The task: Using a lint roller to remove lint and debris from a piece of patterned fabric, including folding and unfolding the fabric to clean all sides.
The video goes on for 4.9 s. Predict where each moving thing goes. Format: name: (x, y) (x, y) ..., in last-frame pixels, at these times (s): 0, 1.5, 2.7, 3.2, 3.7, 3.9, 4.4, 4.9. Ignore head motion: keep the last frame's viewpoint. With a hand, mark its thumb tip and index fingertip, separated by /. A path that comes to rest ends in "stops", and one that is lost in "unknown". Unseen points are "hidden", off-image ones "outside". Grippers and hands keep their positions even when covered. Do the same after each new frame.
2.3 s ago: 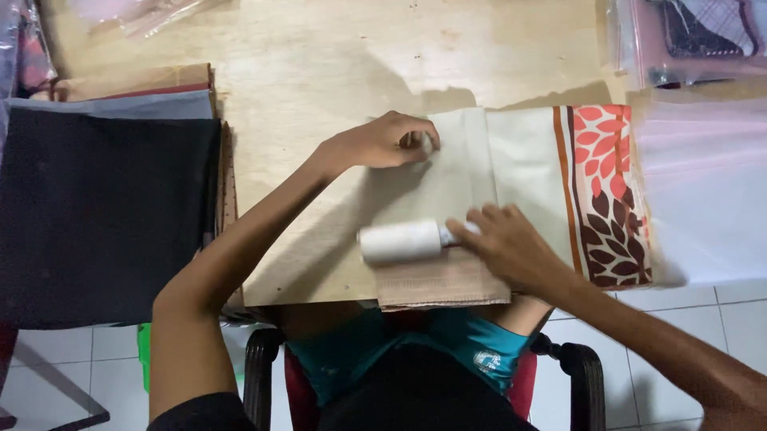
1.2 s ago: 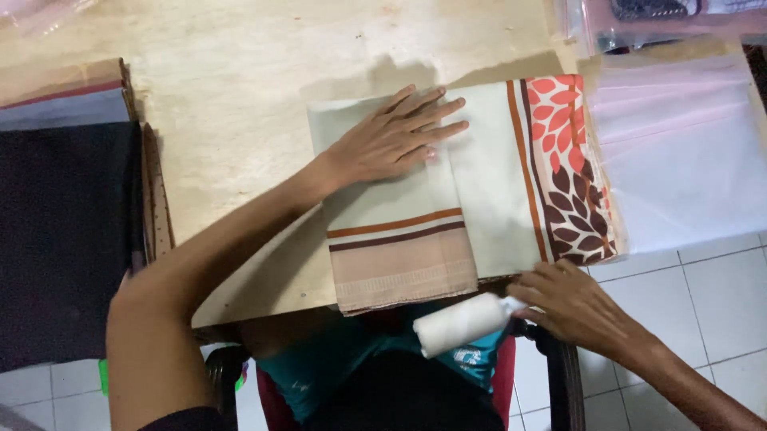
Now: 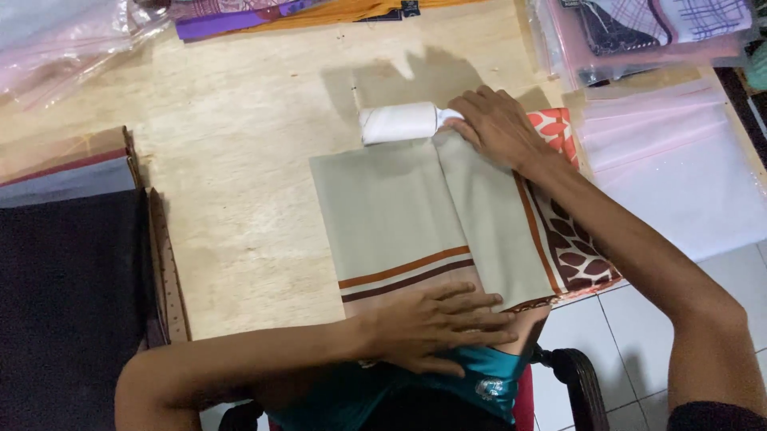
white lint roller: (410, 122) (487, 236) (404, 182) (341, 151) (358, 163) (367, 209) (387, 309) (401, 378)
left hand: (463, 377)/(512, 338) (509, 333)/(524, 329) (465, 365)/(504, 311) (464, 370)/(504, 315) (491, 357)/(507, 335) (434, 220)/(452, 197) (377, 185)/(376, 177) (378, 191)/(377, 175)
right hand: (449, 122)/(453, 110) (528, 242)/(523, 221) (448, 181)/(446, 166) (375, 150)/(385, 140) (402, 168)/(404, 146) (406, 204)/(407, 187) (433, 304)/(427, 283) (450, 389)/(435, 373)

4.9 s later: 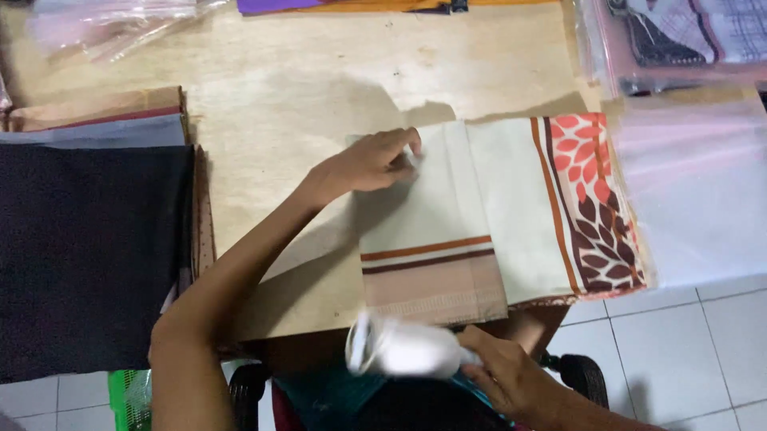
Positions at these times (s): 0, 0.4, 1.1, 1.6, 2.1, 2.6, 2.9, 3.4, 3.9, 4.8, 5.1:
white lint roller: (417, 351) (468, 282) (447, 297) (458, 302) (461, 269) (528, 276) (558, 217) (476, 210) (455, 110) (524, 264) (637, 263)
left hand: (412, 173)/(413, 158) (409, 169)/(419, 148) (404, 278)/(402, 232) (419, 266)/(422, 237) (421, 265)/(421, 234) (425, 266)/(422, 236) (453, 283)/(438, 239) (505, 337)/(528, 292) (513, 344)/(529, 287) (508, 305)/(493, 218) (509, 305)/(495, 217)
right hand: (465, 366)/(450, 351) (468, 343)/(460, 330) (448, 361)/(453, 349) (462, 363)/(446, 364) (467, 328)/(448, 329) (511, 355)/(514, 332) (559, 278)/(572, 261) (521, 217)/(510, 204) (501, 121)/(491, 102) (538, 325)/(529, 317) (634, 325)/(624, 312)

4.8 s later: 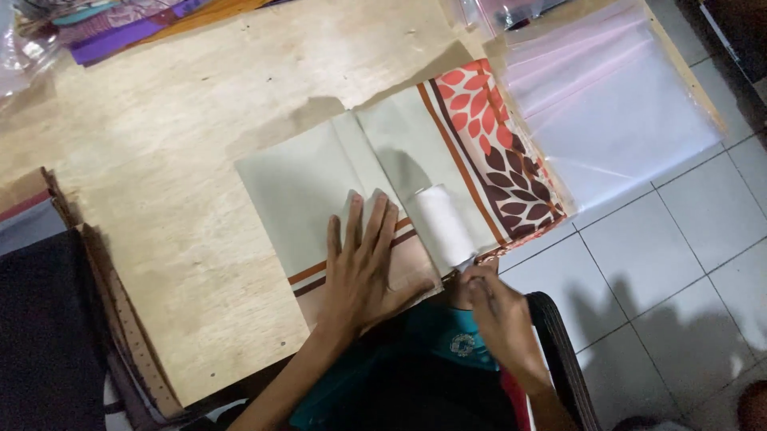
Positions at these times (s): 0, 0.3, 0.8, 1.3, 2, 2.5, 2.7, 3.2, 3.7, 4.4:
white lint roller: (447, 233) (550, 198) (492, 223) (550, 220) (570, 201) (456, 224) (543, 188) (449, 201) (475, 169) (399, 185)
right hand: (474, 287)/(463, 283) (560, 258)/(550, 247) (514, 277)/(502, 267) (563, 301)/(549, 281) (579, 258)/(568, 248) (490, 286)/(462, 268) (553, 240)/(541, 225) (472, 259)/(491, 235) (483, 227)/(498, 203) (424, 231)/(428, 212)

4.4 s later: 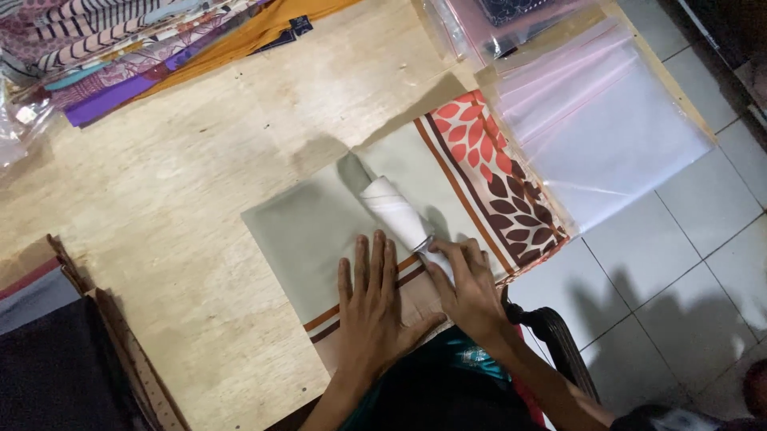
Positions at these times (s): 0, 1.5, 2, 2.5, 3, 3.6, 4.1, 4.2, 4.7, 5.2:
white lint roller: (401, 221) (422, 149) (452, 130) (478, 113) (402, 186) (431, 186) (523, 138) (521, 152) (473, 178) (446, 202)
left hand: (446, 311)/(390, 240) (386, 216)/(340, 159) stops
right hand: (430, 266)/(431, 247) (433, 189)/(444, 173) (469, 189)/(480, 176) (491, 154)/(499, 148) (424, 223)/(430, 208) (442, 242)/(453, 223) (523, 190)/(536, 182) (516, 212)/(532, 202) (489, 220)/(494, 211) (494, 232)/(507, 223)

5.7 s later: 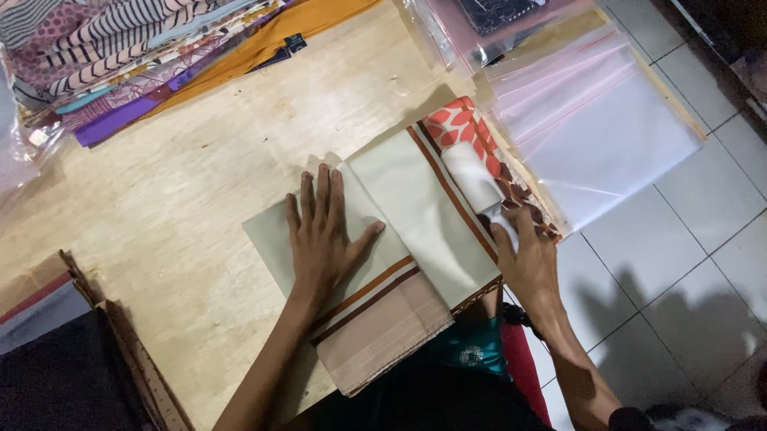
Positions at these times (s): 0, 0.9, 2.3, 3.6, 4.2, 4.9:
white lint roller: (477, 187) (474, 196) (480, 211) (560, 214) (539, 219) (581, 244)
left hand: (381, 223)/(338, 171) (382, 223)/(338, 173) (388, 236)/(337, 168) (421, 298)/(368, 197) stops
right hand: (492, 226)/(499, 218) (494, 234)/(500, 221) (497, 277)/(511, 257) (566, 270)/(579, 264) (546, 274)/(558, 266) (584, 308)/(605, 302)

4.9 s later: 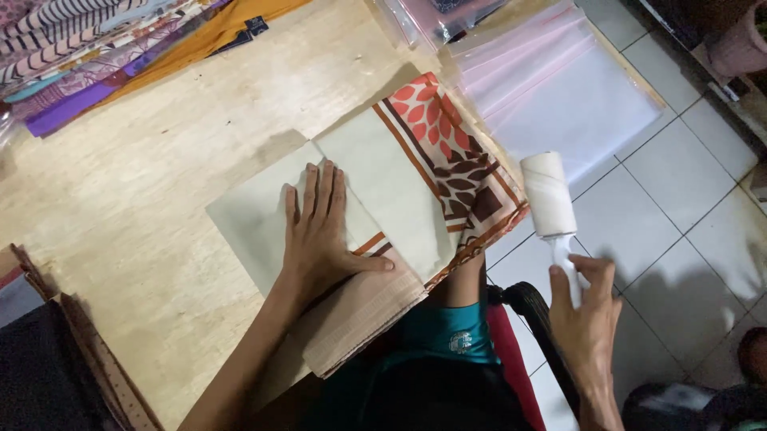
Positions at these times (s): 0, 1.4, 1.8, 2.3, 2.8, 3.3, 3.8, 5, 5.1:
white lint roller: (550, 207) (433, 258) (527, 200) (506, 219) (448, 251) (430, 261) (487, 225) (524, 191) (508, 187)
right hand: (556, 270)/(576, 263) (468, 316)/(473, 302) (538, 258)/(550, 249) (522, 275)/(532, 270) (484, 307)/(489, 291) (470, 313)/(472, 298) (507, 287)/(521, 276) (535, 246)/(542, 241) (524, 252)/(532, 240)

